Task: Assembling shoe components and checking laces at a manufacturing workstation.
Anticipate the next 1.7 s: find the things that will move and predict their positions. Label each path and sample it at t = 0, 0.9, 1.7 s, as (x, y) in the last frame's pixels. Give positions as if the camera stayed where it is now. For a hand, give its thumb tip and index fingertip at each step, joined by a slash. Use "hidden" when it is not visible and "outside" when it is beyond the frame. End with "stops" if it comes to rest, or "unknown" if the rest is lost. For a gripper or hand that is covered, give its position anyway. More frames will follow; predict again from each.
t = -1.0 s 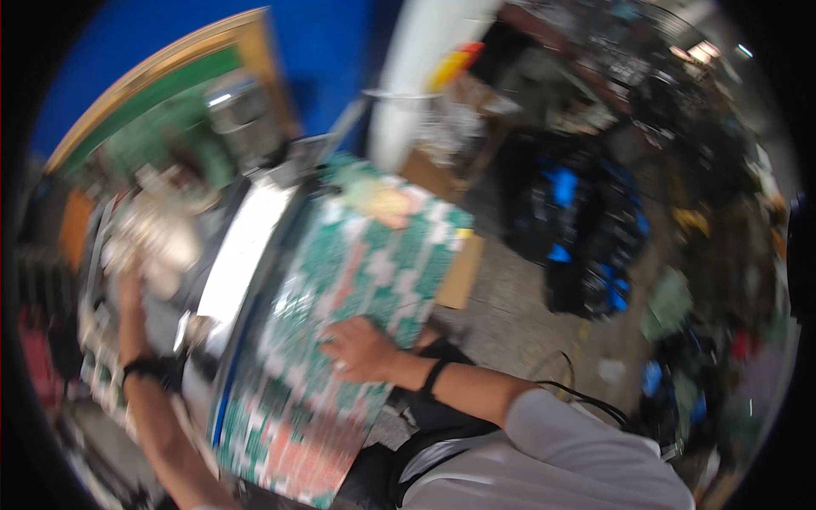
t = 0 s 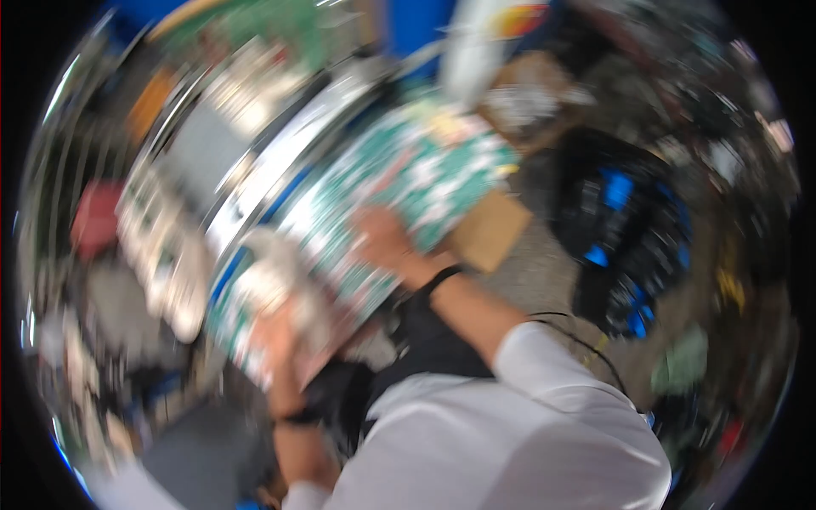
white sneaker with green insole: (281, 283) (301, 305) (300, 305)
left hand: (297, 312)/(274, 299) (280, 282)/(281, 284) (304, 301)/(295, 292)
right hand: (356, 248)/(351, 224) (305, 307)/(291, 285) (309, 304)/(310, 289)

